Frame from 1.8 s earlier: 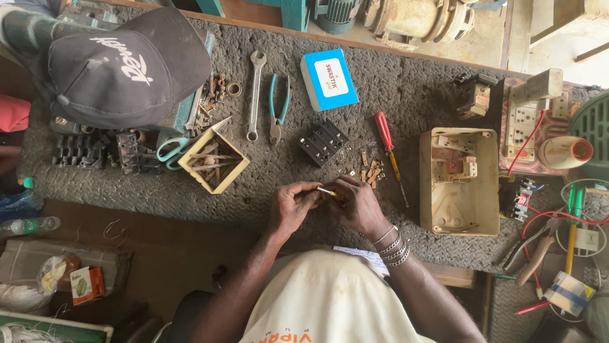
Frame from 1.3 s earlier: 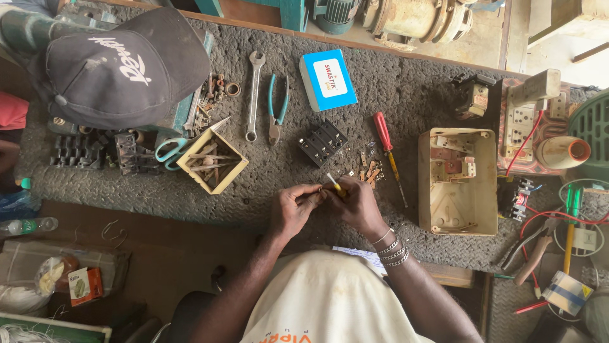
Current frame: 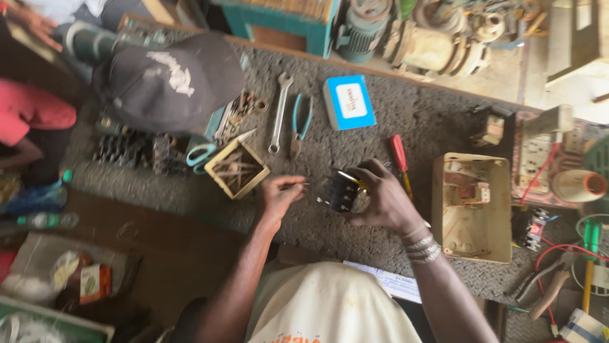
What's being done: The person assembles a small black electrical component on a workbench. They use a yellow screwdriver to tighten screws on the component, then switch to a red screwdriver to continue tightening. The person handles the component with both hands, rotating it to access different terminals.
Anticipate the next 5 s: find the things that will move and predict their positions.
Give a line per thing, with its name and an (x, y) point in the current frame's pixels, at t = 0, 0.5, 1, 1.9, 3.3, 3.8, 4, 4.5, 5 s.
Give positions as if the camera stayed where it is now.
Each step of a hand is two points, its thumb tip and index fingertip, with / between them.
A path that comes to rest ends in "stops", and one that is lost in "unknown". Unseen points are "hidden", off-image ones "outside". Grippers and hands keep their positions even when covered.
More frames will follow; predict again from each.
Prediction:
black contactor block: (343, 192) (342, 209) (345, 207) (342, 198) (345, 197) (342, 194) (343, 196) (344, 191) (343, 190)
yellow screwdriver: (354, 180) (353, 195) (355, 192) (384, 182) (349, 195) (342, 199) (350, 188) (383, 185) (361, 183)
small metal contact strip: (304, 184) (322, 201) (328, 205) hidden hidden hidden hidden hidden hidden
left hand: (301, 185)/(303, 177) (321, 202)/(314, 184) (328, 206)/(317, 177) (330, 211)/(315, 179) (335, 209)/(318, 178) (334, 209)/(318, 178) (334, 208)/(318, 179) (332, 205)/(316, 182) (332, 203)/(317, 183)
right hand: (348, 216)/(350, 170) (352, 232)/(348, 183) (356, 230)/(352, 180) (374, 188)/(367, 178) (347, 200)/(343, 190) (340, 207)/(338, 196) (345, 200)/(345, 188) (378, 192)/(382, 179) (356, 188)/(368, 165)

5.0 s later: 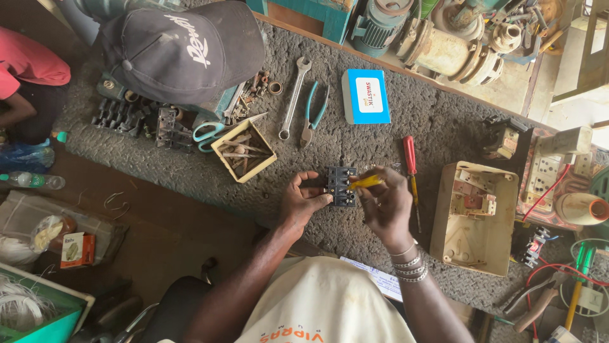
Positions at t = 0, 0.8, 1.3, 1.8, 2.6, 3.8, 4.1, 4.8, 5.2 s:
black contactor block: (341, 187) (342, 187) (340, 185) (342, 182) (342, 179) (342, 184) (341, 184) (337, 184) (348, 173)
yellow screwdriver: (364, 183) (354, 186) (346, 190) (349, 189) (344, 188) (351, 192) (352, 191) (348, 182) (363, 173)
left hand: (329, 198)/(316, 176) (330, 198)/(314, 177) (329, 197)/(314, 177) (330, 194)/(312, 176) (330, 192)/(311, 175) (331, 196)/(311, 180) (329, 196)/(312, 181) (322, 186)/(318, 181) (310, 179)/(311, 174)
right hand: (358, 188)/(374, 166) (351, 192)/(361, 171) (348, 199)/(359, 186) (346, 192)/(362, 183) (342, 190)/(355, 181) (346, 191)/(359, 183) (344, 191)/(363, 182) (338, 209)/(337, 159) (342, 195)/(353, 150)

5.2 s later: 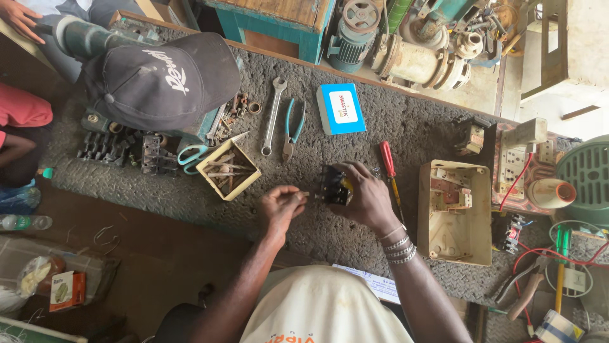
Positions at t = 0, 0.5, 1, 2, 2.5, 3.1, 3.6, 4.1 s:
black contactor block: (334, 186) (328, 177) (320, 185) hidden hidden hidden hidden hidden
left hand: (298, 196)/(299, 191) (297, 194)/(297, 189) (299, 199)/(301, 191) (409, 319)/(406, 323) outside outside outside outside
right hand: (331, 209)/(336, 164) (330, 200)/(339, 154) (323, 239)/(316, 211) outside outside outside outside outside

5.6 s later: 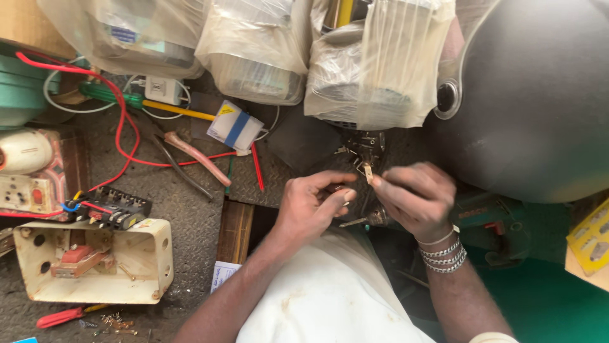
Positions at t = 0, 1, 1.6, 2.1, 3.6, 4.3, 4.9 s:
small metal contact strip: (346, 203) (340, 217) hidden hidden hidden hidden hidden
small metal contact strip: (368, 173) (359, 198) (336, 197) (338, 198) (344, 193) (338, 185) (358, 160)
small metal contact strip: hidden hidden hidden hidden (394, 181) (398, 172) (397, 170)
left hand: (351, 193)/(353, 179) (348, 194)/(356, 196) (326, 199)/(328, 198) (329, 200)/(330, 201) (337, 198)/(337, 194) (330, 187)/(342, 177) (342, 177)/(344, 163)
right hand: (372, 182)/(375, 179) (364, 199)/(368, 189) (373, 186)/(389, 166) (390, 158)/(386, 141) (396, 182)/(397, 177) (400, 173)/(401, 174) (400, 172)/(401, 172)

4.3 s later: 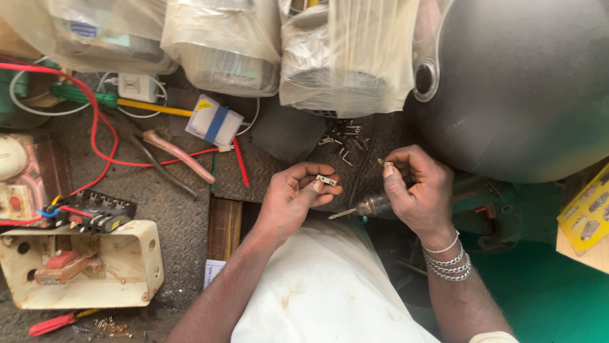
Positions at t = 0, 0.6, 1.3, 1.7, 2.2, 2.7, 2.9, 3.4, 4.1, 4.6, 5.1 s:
black contactor block: hidden hidden outside outside outside (112, 339) outside (134, 338) (131, 336) outside outside
small metal contact strip: (326, 180) (346, 154) hidden hidden hidden hidden hidden hidden hidden hidden hidden
small metal contact strip: (385, 164) (384, 162) (310, 203) (203, 275) (176, 295) (159, 308) (153, 323) (157, 321) hidden hidden hidden
left hand: (319, 183)/(330, 172) (331, 172)/(332, 157) (289, 215)/(283, 198) (192, 301)/(178, 287) outside (164, 315)/(156, 308) (157, 325)/(146, 324) (156, 330)/(133, 324) (163, 317)/(127, 323) (141, 339)/outside outside
right hand: (387, 166)/(389, 166) (387, 164)/(389, 164) (333, 198)/(319, 196) (224, 272)/(220, 256) outside (150, 319)/(78, 333) (151, 329)/(78, 337) (165, 331)/outside (161, 331)/outside outside (129, 312)/(118, 312)

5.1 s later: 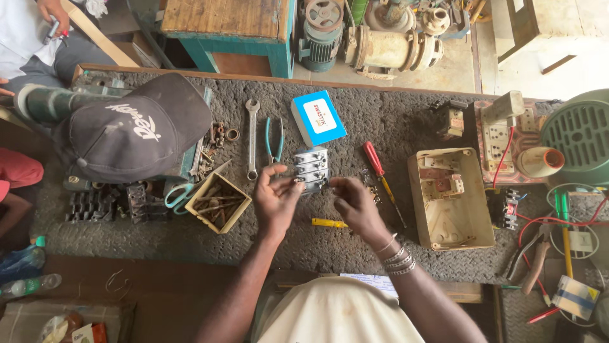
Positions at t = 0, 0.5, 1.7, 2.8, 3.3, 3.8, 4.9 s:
black contactor block: (311, 170) (315, 190) (324, 201) (323, 202) (323, 200) (328, 199) (312, 185)
left hand: (298, 186)/(286, 172) (305, 204)/(293, 189) (307, 206)/(302, 195) (307, 208)/(301, 199) (307, 208)/(302, 200) (317, 213)/(307, 195) (303, 198)/(290, 189)
right hand: (336, 198)/(329, 186) (329, 214)/(325, 163) (329, 224)/(323, 173) (326, 226)/(323, 175) (326, 225)/(323, 172) (327, 222)/(326, 172) (357, 191)/(356, 189)

